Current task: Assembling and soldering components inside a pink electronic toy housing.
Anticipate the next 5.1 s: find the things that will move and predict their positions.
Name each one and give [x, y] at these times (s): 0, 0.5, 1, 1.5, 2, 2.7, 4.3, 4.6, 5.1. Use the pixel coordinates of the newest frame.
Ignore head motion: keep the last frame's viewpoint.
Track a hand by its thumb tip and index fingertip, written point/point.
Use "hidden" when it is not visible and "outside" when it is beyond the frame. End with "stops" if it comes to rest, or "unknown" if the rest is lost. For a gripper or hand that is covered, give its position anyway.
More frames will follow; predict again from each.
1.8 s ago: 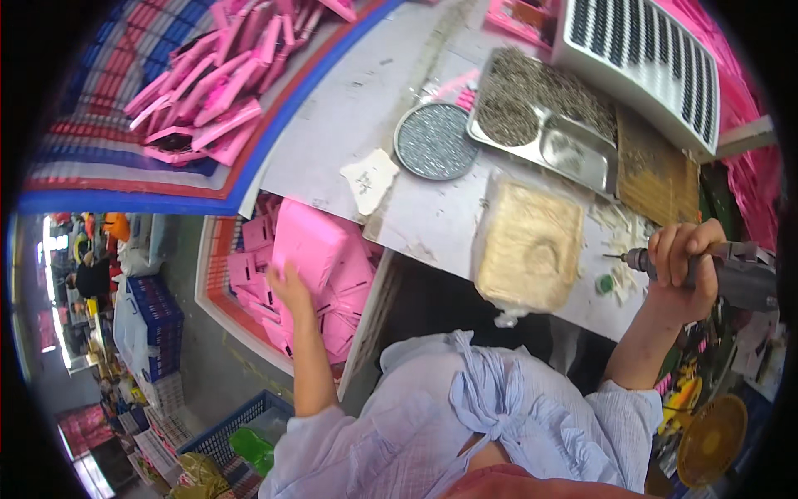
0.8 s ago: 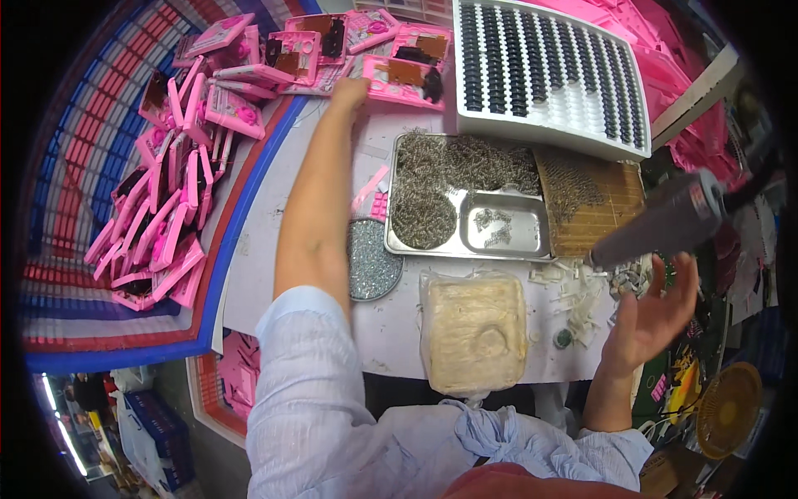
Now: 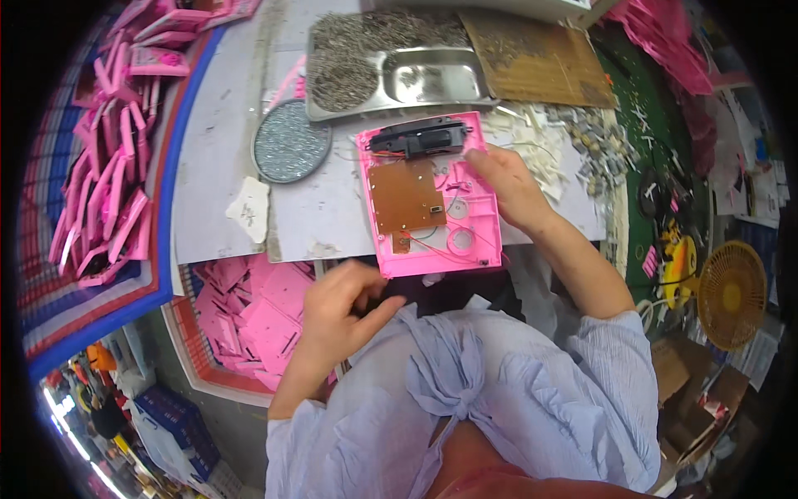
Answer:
open pink toy housing with circuit board: [428, 196] [424, 198] [429, 194] [425, 178] [421, 184] [418, 185] stops
small round black speaker: hidden hidden hidden hidden hidden hidden [458, 194] [448, 222] [444, 222]
left hand: [388, 310]/[382, 278] [426, 272]/[428, 186] [415, 270]/[432, 181] [400, 243]/[428, 164] [424, 266]/[425, 254] [394, 272]/[390, 257] [390, 266]/[385, 255] stops
right hand: [466, 155]/[444, 162] [451, 169]/[474, 165] [466, 168]/[477, 170] [498, 230]/[480, 213] [450, 245]/[431, 222] [402, 261]/[405, 247] [487, 158]/[480, 146] [451, 221]/[445, 212] [454, 237]/[447, 223]

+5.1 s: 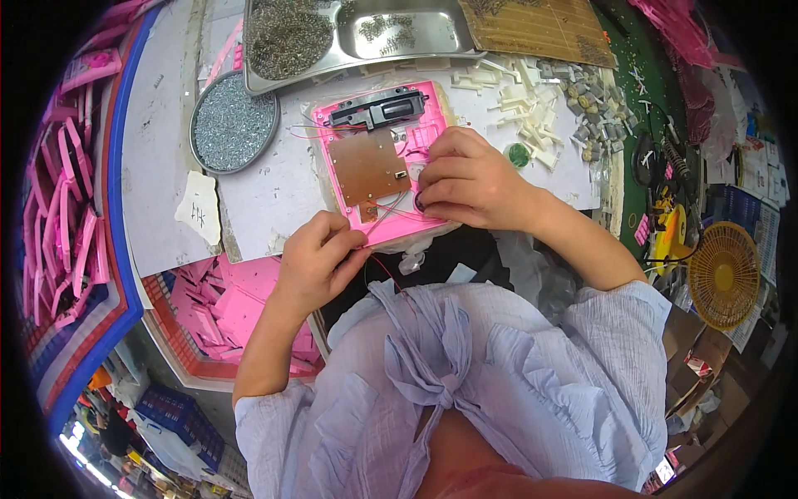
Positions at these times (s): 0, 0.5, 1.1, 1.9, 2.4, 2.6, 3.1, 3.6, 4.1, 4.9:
white plastic latch: hidden hidden [570, 91] [488, 35] [467, 40] [463, 60] [486, 43] [474, 61] [473, 61] hidden
small metal coil spring: hidden hidden hidden hidden [414, 42] [416, 54] [425, 46] [420, 51] [425, 58] hidden
left hand: [365, 251]/[359, 239] [362, 259]/[358, 241] [387, 30]/[372, 30] [414, 43]/[412, 27] [409, 24]/[401, 57] [414, 34]/[402, 69] [411, 57]/[410, 73] [412, 31]/[392, 82] [413, 37]/[410, 71] [402, 143]/[405, 145]
right hand: [435, 215]/[426, 200] [511, 126]/[504, 112] [557, 98]/[558, 83] [455, 45]/[454, 37] [430, 44]/[432, 40] [433, 60]/[432, 45] [447, 52]/[444, 45] [445, 70]/[443, 55] [444, 73]/[444, 58] [443, 135]/[414, 89]

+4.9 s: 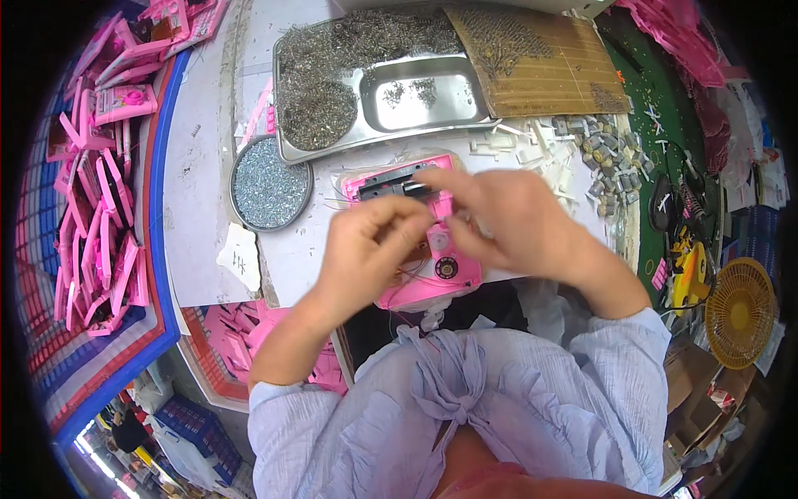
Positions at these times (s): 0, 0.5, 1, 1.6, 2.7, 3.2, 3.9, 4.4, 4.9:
white plastic latch: hidden hidden hidden [534, 248] [537, 227] [530, 224] [451, 239] [439, 239] [441, 238]
small metal coil spring: hidden hidden hidden [506, 244] [504, 219] [496, 216] [429, 240] hidden hidden
left hand: [420, 219]/[424, 218] [432, 294]/[442, 300] [436, 308]/[451, 315] [450, 238]/[440, 226] [448, 228]/[442, 213] [429, 232]/[421, 227] [414, 230]/[410, 228] [422, 243]/[412, 232] [429, 183]/[425, 175]
right hand: [457, 210]/[429, 169] [459, 301]/[453, 292] [452, 327]/[427, 328] [532, 266]/[532, 232] [536, 239]/[541, 209] [529, 238]/[534, 209] [472, 242]/[471, 231] [457, 245]/[457, 231] [451, 247]/[452, 230]

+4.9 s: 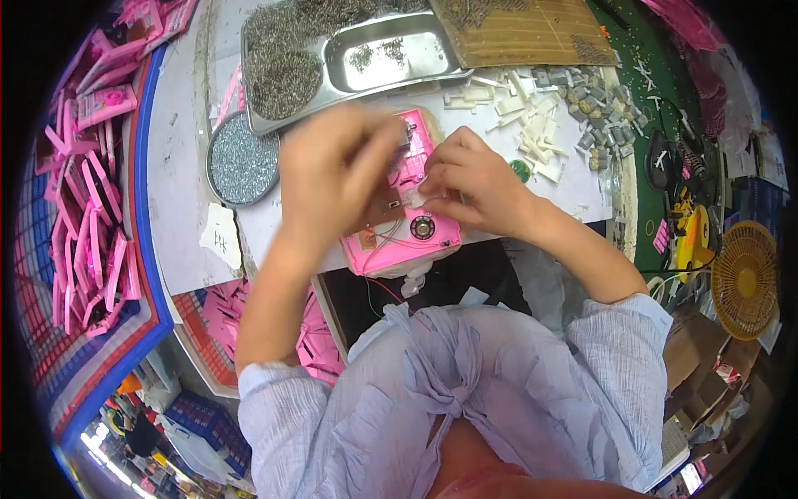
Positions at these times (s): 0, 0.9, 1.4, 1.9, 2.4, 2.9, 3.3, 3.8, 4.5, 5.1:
small grey motor with yellowish pulley: hidden [575, 101] [507, 219] [569, 194] [585, 187] [525, 169] [524, 168] [459, 233] [450, 249] [432, 248]
left hand: [395, 137]/[391, 131] [417, 227]/[419, 215] [504, 220]/[476, 239] [562, 35]/[553, 27] [551, 34]/[540, 27] [609, 34]/[601, 18] [437, 240]/[441, 233] [443, 255]/[435, 232] [425, 263]/[424, 251] [417, 252]/[411, 243]
right hand: [431, 208]/[429, 189] [578, 112]/[592, 93] [514, 237]/[517, 211] [571, 217]/[583, 201] [580, 206]/[583, 164] [536, 184]/[526, 153] [530, 177]/[521, 147] [465, 260]/[442, 212] [458, 266]/[443, 234] [448, 265]/[437, 249]

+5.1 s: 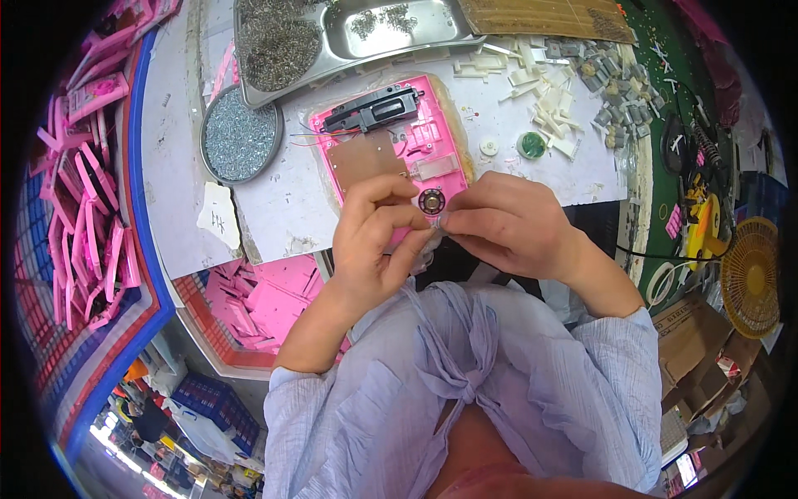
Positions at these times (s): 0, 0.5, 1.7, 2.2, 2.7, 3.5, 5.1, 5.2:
small grey motor with yellowish pulley: [443, 222] [468, 197] [501, 138] [432, 133] [427, 135] hidden [428, 133] [428, 133]
left hand: [426, 226]/[421, 216] [412, 189]/[407, 174] [431, 171]/[430, 156] [347, 153]/[334, 130] [364, 183]/[358, 174] [351, 174]/[341, 165] [412, 148]/[412, 141] [414, 149]/[413, 142]
right hand: [459, 241]/[449, 223] [476, 214]/[470, 197] [502, 154]/[502, 123] [445, 140]/[435, 119] [439, 128]/[431, 109] [362, 161]/[359, 153] [737, 212]/[728, 194] [737, 224]/[729, 208]

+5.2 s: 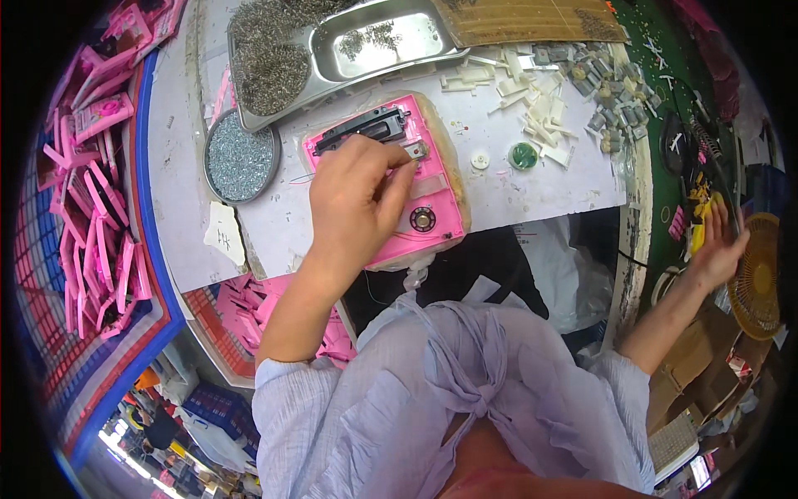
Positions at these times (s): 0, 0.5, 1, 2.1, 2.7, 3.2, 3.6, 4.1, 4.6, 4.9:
black-handled soldering iron: [729, 206] [660, 182] [555, 189] [514, 201] [516, 205] [518, 204] [524, 201] [526, 199] [511, 192] [505, 191]
left hand: [404, 167]/[401, 161] [414, 172]/[414, 165] [390, 182]/[382, 175] [413, 172]/[409, 163] [414, 170]/[408, 162] [413, 171]/[409, 164] [413, 171]/[408, 164] [410, 168]/[407, 161] [410, 161]/[407, 152] [410, 163]/[407, 153]
right hand: [742, 223]/[734, 206] [697, 223]/[678, 178] [545, 203]/[560, 180] [499, 212]/[512, 190] [501, 215]/[516, 194] [504, 211]/[519, 191] [510, 210]/[529, 187] [509, 207]/[530, 185] [498, 200]/[513, 179] [491, 201]/[507, 180]

